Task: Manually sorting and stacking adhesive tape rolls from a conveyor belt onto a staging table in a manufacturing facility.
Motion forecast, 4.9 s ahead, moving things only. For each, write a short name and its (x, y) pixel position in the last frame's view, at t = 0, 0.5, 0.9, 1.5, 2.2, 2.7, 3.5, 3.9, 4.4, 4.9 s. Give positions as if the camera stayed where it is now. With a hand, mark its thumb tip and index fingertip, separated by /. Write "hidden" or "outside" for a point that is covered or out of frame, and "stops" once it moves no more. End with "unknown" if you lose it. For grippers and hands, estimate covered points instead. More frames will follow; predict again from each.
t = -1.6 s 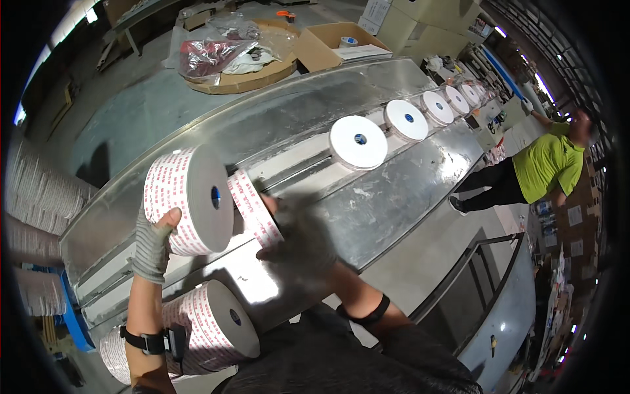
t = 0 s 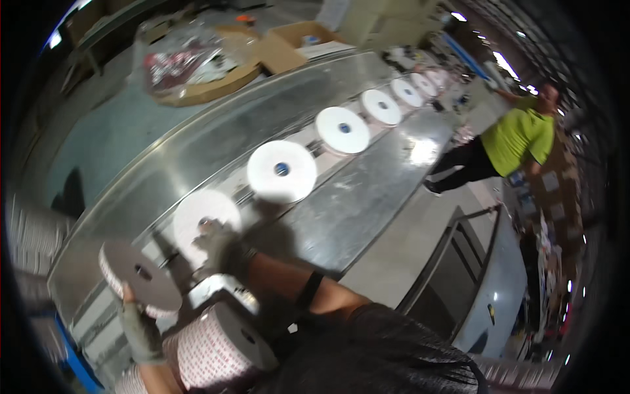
long stack of red-printed tape rolls: (202, 357) (203, 359) (197, 369) (211, 358) (210, 331) (207, 347) (224, 330) (228, 336) (225, 329) (218, 344)
white tape roll with red print: (207, 226) (379, 109) stops
white tape roll with red print: (141, 279) (251, 306) (253, 317) (294, 252) (341, 135) stops
white tape roll with red print: hidden hidden hidden hidden hidden (198, 219) (285, 177) stops
white tape roll with red print: hidden hidden hidden hidden hidden hidden (303, 256) (207, 221) (318, 136) (318, 136)
left hand: (120, 286)/(128, 269) (226, 379)/(198, 335) (257, 346)/(216, 295) (280, 343)/(233, 293) (251, 322)/(213, 282) (281, 329)/(232, 285) (284, 299)/(249, 250) (316, 310)/(268, 265) (276, 312)/(234, 266) (298, 333)/(254, 292)
right hand: (194, 264)/(191, 230) (258, 334)/(247, 298) (267, 342)/(241, 295) (320, 259)/(284, 216) (270, 321)/(262, 283) (226, 257)/(212, 219) (298, 296)/(279, 251) (242, 237)/(219, 207) (291, 311)/(275, 266) (212, 257)/(185, 228)

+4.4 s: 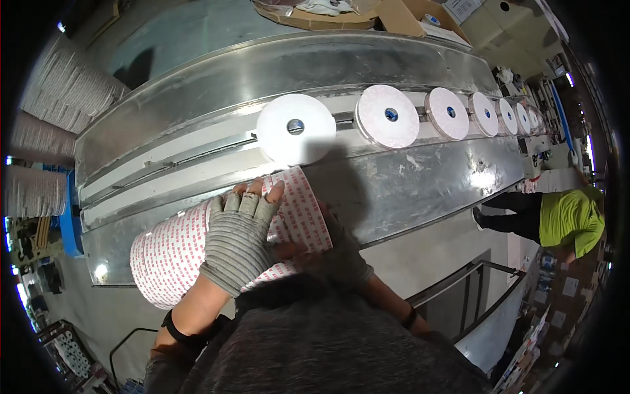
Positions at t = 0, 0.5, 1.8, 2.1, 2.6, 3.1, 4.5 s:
long stack of red-printed tape rolls: (231, 241) (217, 253) (210, 257) (210, 257) (221, 250) (324, 245) (281, 248)
white tape roll with red print: hidden (225, 136) (354, 99) (354, 99) (354, 99) (354, 99) hidden
white tape roll with red print: hidden hidden (249, 123) (267, 130) (306, 129) stops
white tape roll with red print: hidden hidden (197, 133) (168, 149) (207, 156) stops
left hand: (291, 250)/(276, 183) (299, 282)/(281, 219) (218, 186)/(198, 102) (186, 200)/(191, 146) (203, 285)/(193, 230) (301, 254)/(314, 187) (402, 236)/(408, 141)
right hand: (304, 256)/(315, 205) (257, 168)/(244, 130) (249, 127)/(246, 122) (247, 168)/(256, 131) (271, 274)/(273, 239) (373, 253)/(370, 216) (401, 209)/(418, 180)

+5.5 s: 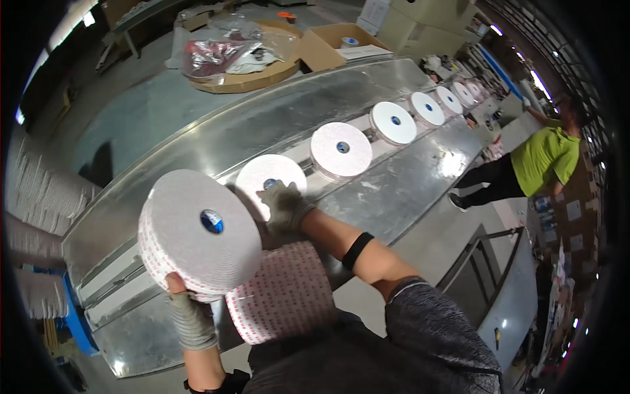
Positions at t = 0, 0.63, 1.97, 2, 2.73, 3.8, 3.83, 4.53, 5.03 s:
long stack of red-printed tape rolls: (281, 294) (281, 294) (275, 276) (278, 274) (268, 295) (267, 306) stops
short stack of tape rolls: (200, 234) (241, 197) hidden hidden hidden hidden hidden hidden hidden
white tape roll with red print: (271, 186) (376, 133) (376, 133) (376, 133) (376, 133) hidden hidden hidden hidden
white tape roll with red print: hidden hidden hidden hidden (324, 249) (258, 193) (259, 193) (388, 125) (388, 125)
white tape roll with red print: hidden hidden hidden hidden hidden (191, 242) (190, 243) (232, 204) (335, 151)
white tape roll with red print: hidden hidden hidden hidden hidden (177, 248) (177, 248) (165, 253) (262, 195)
left hand: (163, 271)/(175, 246) (204, 212)/(207, 197) (281, 308)/(248, 256) (281, 307)/(248, 254) (262, 303)/(250, 262) (174, 260)/(166, 248) (176, 261)/(167, 248) (151, 268)/(155, 254) (282, 308)/(251, 225)
right hand: (266, 223)/(258, 189) (357, 187)/(377, 150) (301, 300)/(305, 261) (298, 302)/(305, 262) (318, 260)/(320, 226) (243, 235)/(246, 198) (240, 237)/(245, 200) (228, 252)/(217, 215) (306, 245)/(306, 204)

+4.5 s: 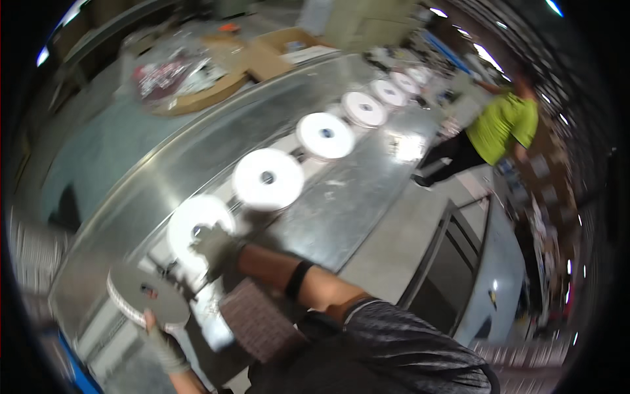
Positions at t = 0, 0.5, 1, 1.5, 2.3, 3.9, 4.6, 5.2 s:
long stack of red-printed tape rolls: (258, 320) (258, 320) (255, 323) (244, 313) (241, 330) hidden hidden hidden
white tape roll with red print: (202, 230) (297, 161) (297, 161) (297, 161) (297, 161) hidden hidden hidden
white tape roll with red print: (148, 295) (233, 219) (272, 306) (258, 295) (239, 198) hidden hidden hidden
long stack of red-printed tape rolls: hidden hidden hidden hidden hidden (529, 342) (529, 342) (515, 367)
left hand: (139, 313)/(138, 297) (280, 327)/(229, 253) (278, 347)/(234, 311) (267, 338)/(226, 309) (260, 358)/(193, 310) (241, 255)/(237, 233) (475, 304)/(483, 292) (482, 329)/(473, 335)
right hand: (208, 280)/(189, 245) (286, 259)/(277, 218) (286, 341)/(277, 295) (268, 332)/(257, 301) (251, 237)/(246, 195) (387, 276)/(405, 246) (544, 371)/(551, 371) (527, 317)/(525, 320)

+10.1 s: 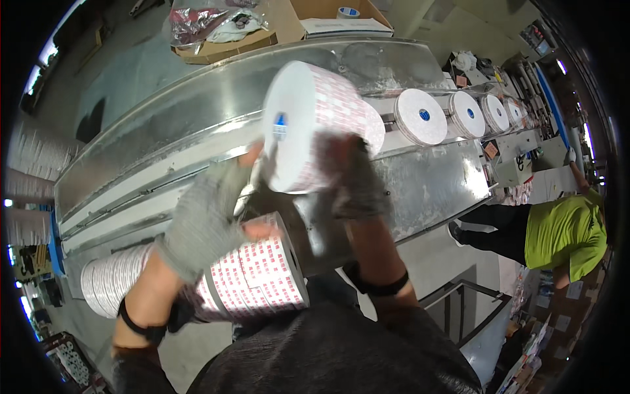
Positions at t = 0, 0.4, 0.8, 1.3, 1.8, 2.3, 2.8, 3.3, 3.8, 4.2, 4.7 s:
long stack of red-printed tape rolls: (197, 276) (197, 276) (197, 276) (180, 275) (150, 291) (150, 291) (150, 291) (150, 291) (150, 291) (150, 291) (178, 290)
white tape roll with red print: (340, 128) (261, 144) (296, 132) (435, 107) (435, 107) (435, 107) (435, 107) (435, 107) hidden hidden hidden
white tape roll with red print: (297, 126) (227, 136) (204, 167) (235, 157) (235, 157) (235, 157) (235, 157) (235, 157) hidden hidden hidden
white tape roll with red print: hidden hidden hidden hidden (307, 170) (221, 152) (291, 132) stops
white tape roll with red print: hidden hidden hidden hidden hidden hidden (174, 165) (205, 166) (254, 144) stops
white tape roll with red print: hidden hidden hidden hidden hidden hidden hidden hidden (197, 127) (169, 185) (182, 177)
white tape roll with red print: hidden hidden hidden hidden (224, 158) (136, 163) (146, 172) (128, 195) (94, 193) (94, 235) (254, 253)
left hand: (282, 242)/(255, 141) (241, 195)/(218, 120) (199, 217)/(207, 178) (228, 301)/(218, 223) (232, 263)/(181, 158) (138, 170)/(124, 155) (141, 187)/(145, 170) (100, 192)/(110, 184) (70, 211)/(78, 196) (73, 245)/(84, 227) (80, 283)/(76, 278)
right hand: (355, 148)/(335, 139) (259, 142)/(255, 133) (274, 183)/(288, 151) (257, 295)/(266, 258) (264, 208)/(280, 174) (209, 198)/(220, 149) (150, 215)/(178, 149) (157, 219)/(164, 177) (190, 154)/(193, 133) (167, 234)/(162, 193) (253, 295)/(267, 245)

